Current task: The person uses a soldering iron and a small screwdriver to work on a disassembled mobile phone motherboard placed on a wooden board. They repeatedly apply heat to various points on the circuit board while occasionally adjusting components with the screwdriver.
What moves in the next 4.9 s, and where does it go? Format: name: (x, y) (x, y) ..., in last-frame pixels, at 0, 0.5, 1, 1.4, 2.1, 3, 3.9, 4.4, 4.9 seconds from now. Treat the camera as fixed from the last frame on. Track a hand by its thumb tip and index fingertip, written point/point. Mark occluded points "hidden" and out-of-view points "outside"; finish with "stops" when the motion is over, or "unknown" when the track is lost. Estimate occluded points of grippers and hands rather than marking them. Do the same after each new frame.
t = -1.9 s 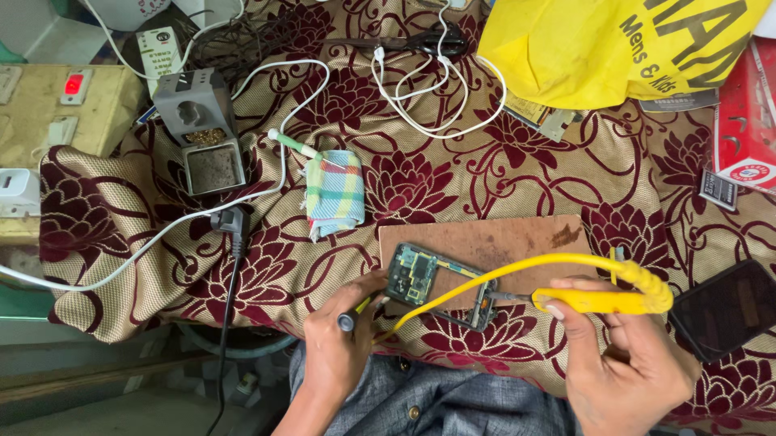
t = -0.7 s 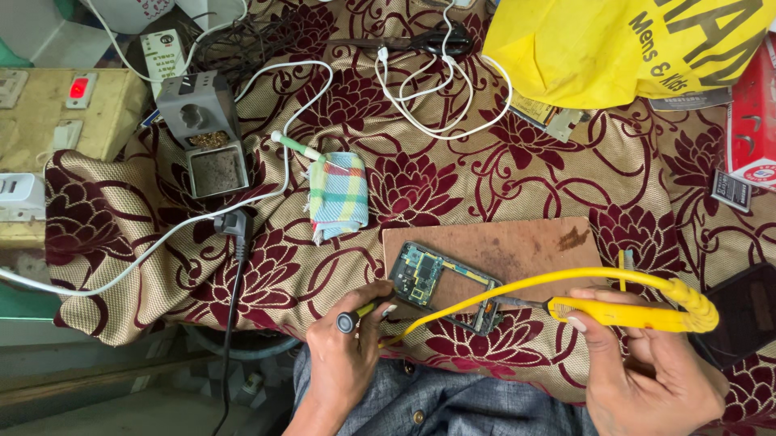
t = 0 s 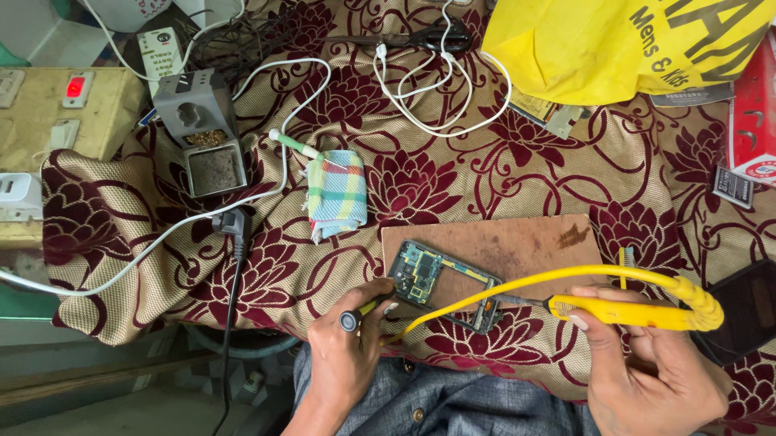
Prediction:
small black and yellow screwdriver: (364, 310) (363, 309) (385, 281) (388, 262) (362, 291) (366, 292) (352, 287) (352, 293) (353, 293)
left hand: (379, 304)/(383, 284) (378, 303)/(381, 284) (394, 281)/(394, 276) (398, 269)/(398, 266) (383, 286)/(387, 272) (383, 288)/(387, 275) (373, 286)/(382, 275) stops

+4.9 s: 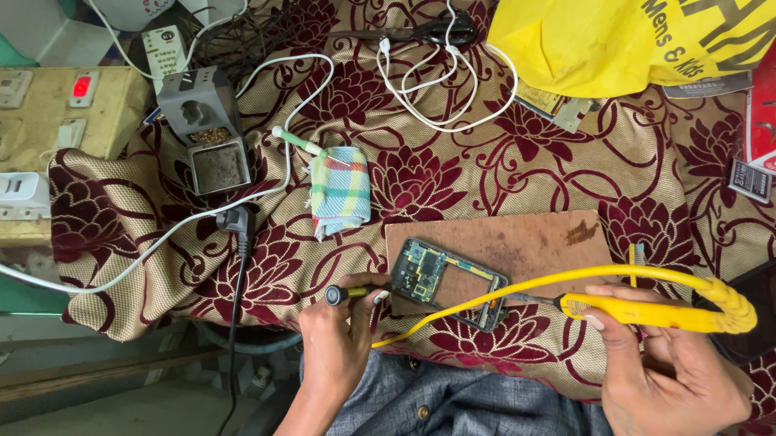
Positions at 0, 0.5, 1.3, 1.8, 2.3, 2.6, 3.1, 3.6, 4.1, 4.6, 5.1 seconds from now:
small black and yellow screwdriver: (354, 292) (357, 293) (361, 297) (361, 298) (365, 299) (370, 295) (389, 283) (397, 276) (367, 308) (373, 304) (379, 300)
left hand: (374, 290)/(381, 275) (378, 288)/(380, 275) (382, 293)/(385, 279) (381, 295)/(384, 279) (385, 293)/(385, 282) (384, 292)/(388, 279) (391, 282)/(398, 274) (399, 283)/(400, 276) (390, 303)/(395, 287) (396, 302)/(403, 291) (396, 303)/(403, 287)

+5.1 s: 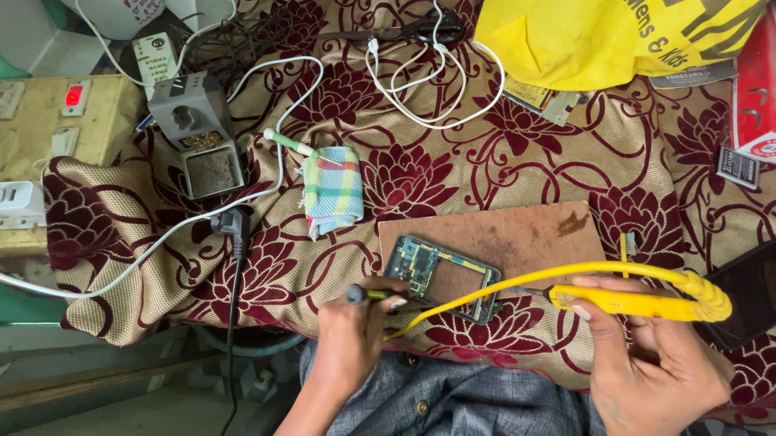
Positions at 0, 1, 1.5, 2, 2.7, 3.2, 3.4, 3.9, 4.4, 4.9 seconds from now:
yellow soldering iron: (607, 302) (604, 307) (613, 325) (626, 350) (624, 353) (611, 343) (608, 343) (589, 361) (567, 364) (546, 367)
small black and yellow screwdriver: (372, 294) (426, 288) (421, 303) (423, 303) (426, 299) (425, 289) (426, 282) (423, 276) (417, 275) (412, 271)
left hand: (390, 297)/(396, 281) (414, 291)/(419, 282) (414, 318)/(416, 294) (413, 312)/(417, 287) (410, 308)/(416, 291) (412, 297)/(416, 285) (420, 288)/(416, 280) (415, 294)/(415, 270) (419, 286)/(417, 272) (420, 286)/(415, 273)
right hand: (596, 300)/(609, 283) (588, 301)/(609, 285) (609, 326)/(621, 309) (612, 360)/(640, 336) (615, 354)/(644, 335) (603, 338)/(620, 315) (599, 341)/(616, 320) (574, 361)/(594, 343) (561, 368)/(567, 338) (511, 369)/(525, 338)

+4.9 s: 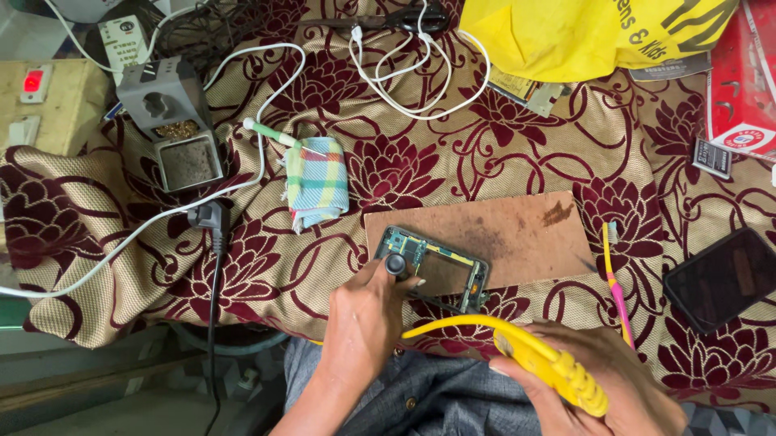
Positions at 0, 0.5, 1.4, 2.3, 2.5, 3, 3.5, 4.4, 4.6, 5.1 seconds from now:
yellow soldering iron: (533, 360) (552, 342) (553, 345) (611, 342) (594, 336) (594, 338) (618, 345) (618, 305) (613, 302) (606, 305)
small black and yellow screwdriver: (398, 268) (396, 268) (394, 263) (366, 278) (371, 279) (377, 293) (377, 296) stops
left hand: (406, 282)/(400, 269) (407, 281)/(398, 272) (410, 276)/(396, 271) (385, 283)/(382, 270) (389, 283)/(387, 270) (397, 281)/(393, 268) (384, 289)/(391, 269) (392, 287)/(390, 270) stops
right hand: (499, 363)/(513, 331) (551, 336)/(541, 307) (523, 339)/(543, 319) (601, 338)/(601, 316) (595, 337)/(596, 314) (591, 338)/(598, 316) (614, 349)/(630, 332) (598, 291)/(625, 278) (593, 293)/(629, 277) (585, 294)/(617, 277)

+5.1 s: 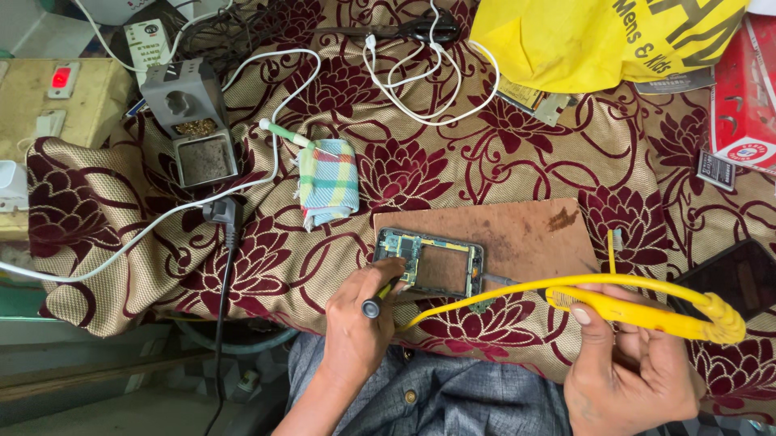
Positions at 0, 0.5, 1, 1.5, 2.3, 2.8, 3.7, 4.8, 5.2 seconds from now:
yellow soldering iron: (609, 308) (600, 301) (596, 302) (595, 300) (577, 290) (590, 287) (608, 288) stops
right hand: (589, 297)/(621, 280) (581, 291)/(609, 276) (575, 290)/(599, 278) (577, 288)/(601, 276) (559, 286)/(582, 269) (575, 282)/(595, 259) (590, 281)/(614, 267) (590, 286)/(613, 272) (592, 284)/(619, 269)

